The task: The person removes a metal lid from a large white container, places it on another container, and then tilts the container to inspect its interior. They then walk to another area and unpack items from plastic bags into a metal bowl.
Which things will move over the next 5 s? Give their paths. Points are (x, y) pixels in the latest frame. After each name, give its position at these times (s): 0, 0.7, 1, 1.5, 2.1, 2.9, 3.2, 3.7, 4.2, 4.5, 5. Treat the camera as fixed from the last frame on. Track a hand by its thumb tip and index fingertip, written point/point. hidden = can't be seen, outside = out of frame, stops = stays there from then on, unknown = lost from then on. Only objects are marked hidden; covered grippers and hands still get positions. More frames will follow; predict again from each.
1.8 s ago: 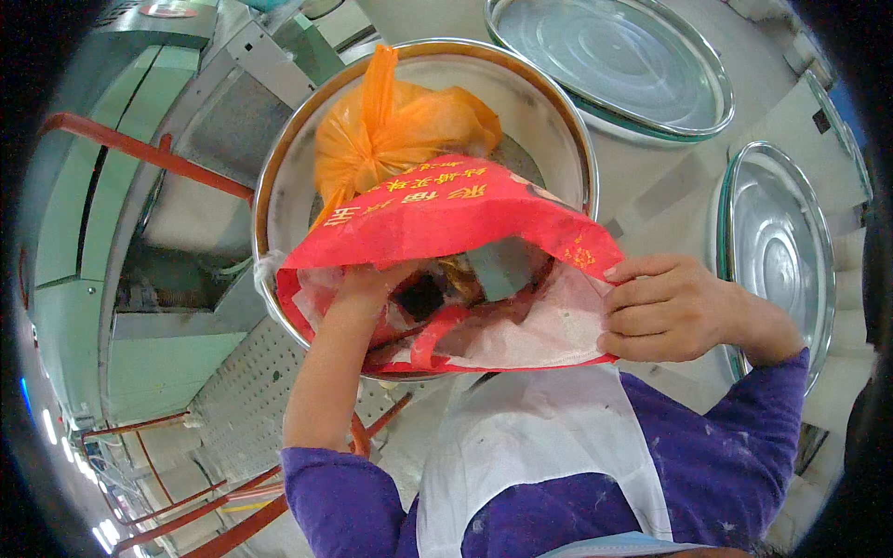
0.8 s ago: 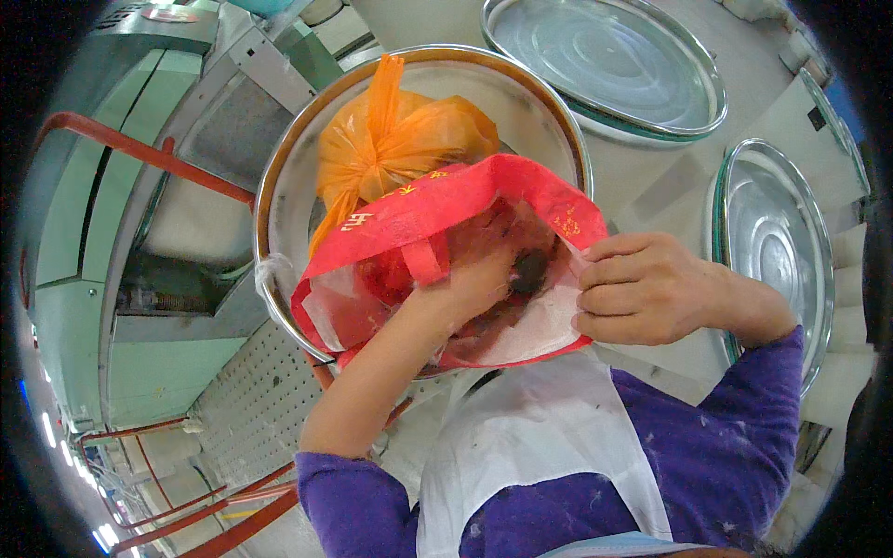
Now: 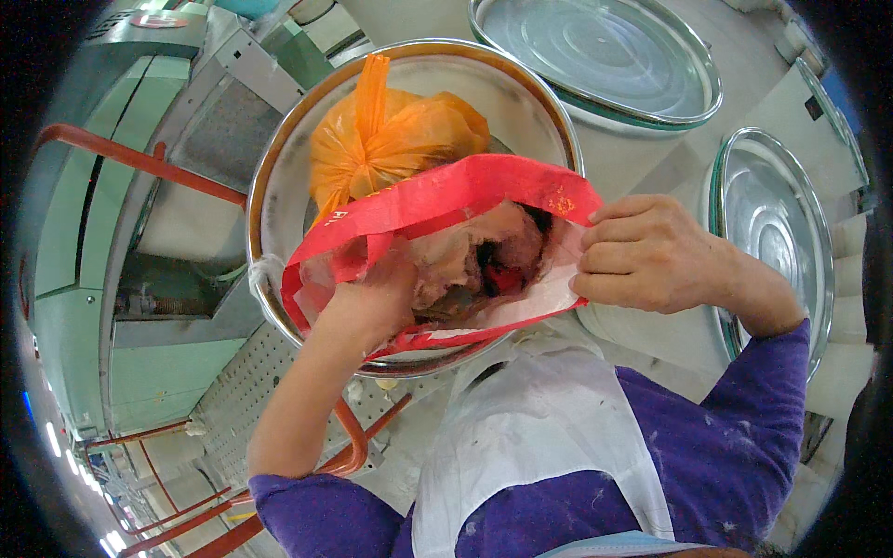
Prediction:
red tote bag with yellow lettering: (440, 251) (434, 260) (437, 250) (445, 260) (440, 252) (431, 250) (431, 248) (440, 248) (426, 255) stops
left hand: (427, 281)/(436, 231) (419, 205)/(432, 190) (451, 201)/(456, 181) (463, 260)/(467, 217) (424, 256)/(438, 214) (400, 182)/(397, 160) (429, 203)/(430, 178) (448, 240)/(451, 206) (423, 245)/(418, 205) (367, 241)/(368, 202) (360, 249)/(360, 224)
right hand: (603, 293)/(595, 280) (601, 288)/(593, 273) (599, 288)/(584, 273) (604, 306)/(594, 293) (598, 299)/(612, 292) (597, 273)/(587, 256) (600, 294)/(587, 280) (600, 261)/(586, 243) (600, 257)/(595, 238) (597, 253)/(594, 235) (585, 241)/(579, 224)

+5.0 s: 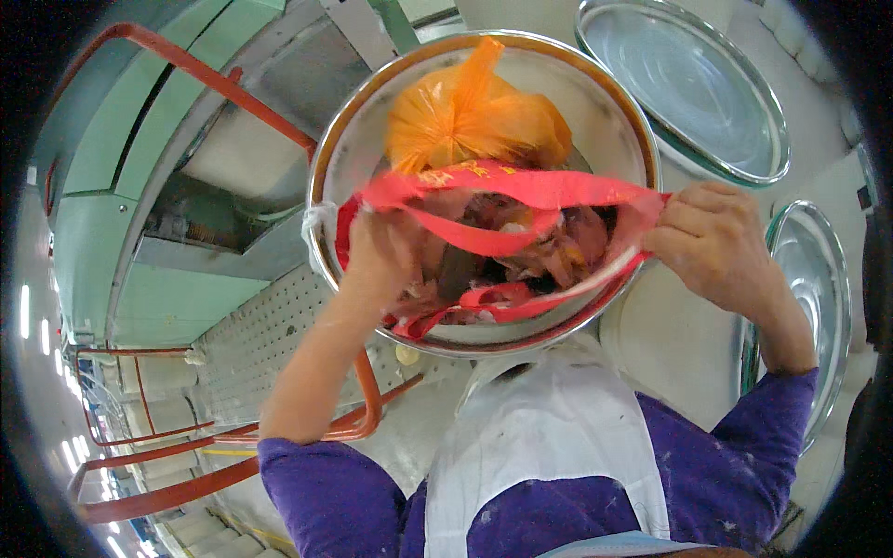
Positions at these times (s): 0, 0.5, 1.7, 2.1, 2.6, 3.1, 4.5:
red tote bag with yellow lettering: (495, 244) (528, 240) (526, 260) stops
orange plastic bag: (474, 123) (461, 135) (483, 135) (456, 139) (450, 149) (472, 155) (492, 149)
left hand: (435, 219)/(439, 195) (502, 319)/(519, 300) (402, 127)/(406, 115) (321, 154)/(337, 152) (311, 172)/(315, 169) (341, 169)/(342, 144) (366, 189)/(369, 137)
right hand: (660, 267)/(659, 250) (514, 161)/(522, 151) (564, 124)/(570, 120) (496, 108)/(474, 109) (535, 124)/(507, 91) (480, 145)/(480, 126) (497, 135)/(517, 125)

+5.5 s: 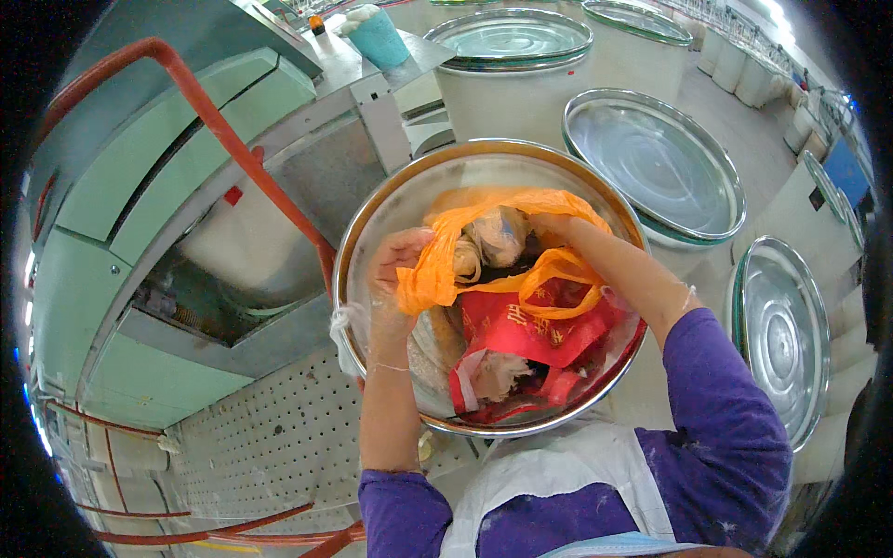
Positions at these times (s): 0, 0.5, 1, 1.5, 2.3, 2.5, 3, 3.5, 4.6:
orange plastic bag: (502, 244) (498, 248) (504, 248) (512, 250) (519, 252) (517, 250) (520, 246) (520, 243) (552, 252)
left hand: (430, 274)/(422, 237) (423, 271)/(420, 237) (407, 258)/(418, 237) (381, 257)/(362, 234) (513, 251)/(512, 237) (507, 255)/(507, 244) (515, 258)/(508, 237) (506, 254)/(493, 237) (498, 268)/(502, 247)

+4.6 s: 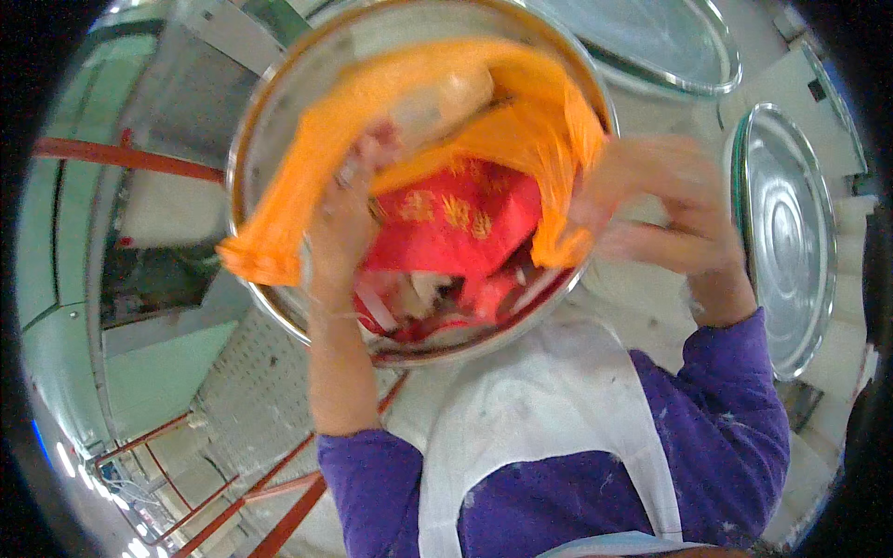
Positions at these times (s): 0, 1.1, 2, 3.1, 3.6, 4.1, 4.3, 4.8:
orange plastic bag: (433, 119) (433, 128) (402, 141) (401, 92) (392, 94) (407, 82) (411, 87) (407, 91)
clear plastic bag of blue face masks: (433, 109) (422, 121) (409, 128) (410, 136) (386, 95) (403, 58) (424, 43) (413, 52)
left hand: (376, 155)/(379, 124) (375, 135)/(389, 117) (386, 137)/(399, 115) (378, 201)/(365, 144) (345, 86)/(348, 27) (367, 135)/(367, 88) (409, 167)/(405, 126) (346, 115)/(341, 110)
right hand: (600, 245)/(584, 214) (572, 346)/(567, 324) (517, 357)/(505, 327) (428, 176)/(411, 167) (383, 122)/(356, 72) (376, 4)/(378, 19) outside/(381, 8) outside/(392, 2)

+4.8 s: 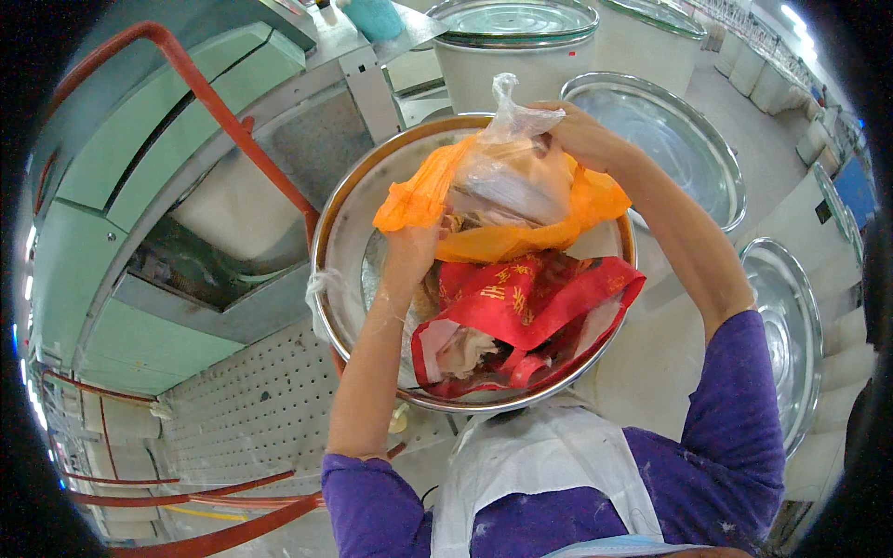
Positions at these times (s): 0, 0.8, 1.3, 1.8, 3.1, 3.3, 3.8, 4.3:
clear plastic bag of blue face masks: (512, 174) (523, 183) (525, 180) (503, 217) (497, 243) (497, 247) (506, 254) (487, 262)
left hand: (451, 204)/(445, 198) (511, 210)/(488, 194) (489, 216)/(476, 201) (481, 209)/(459, 197) (457, 220)/(454, 216) (449, 226)/(447, 220) (477, 267)/(480, 262) (459, 272)/(475, 257)
right hand: (520, 121)/(508, 132) (511, 115)/(505, 139) (506, 142)/(502, 159) (475, 221)/(471, 210) (479, 226)/(472, 231) (485, 217)/(468, 220) (542, 273)/(532, 256) (482, 282)/(470, 256)

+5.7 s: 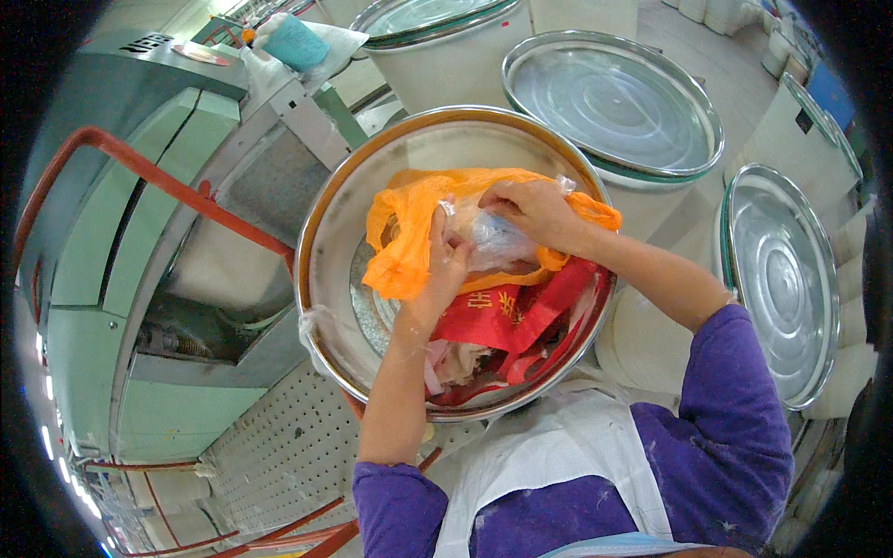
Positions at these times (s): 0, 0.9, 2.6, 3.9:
clear plastic bag of blue face masks: (491, 234) (494, 241) (490, 248) (498, 253)
left hand: (478, 248)/(449, 198) (477, 253)/(456, 198) (460, 239)/(453, 227) (489, 239)/(477, 241)
right hand: (492, 210)/(486, 203) (487, 232)/(479, 225) (522, 254)/(524, 245) (510, 264)/(514, 253)

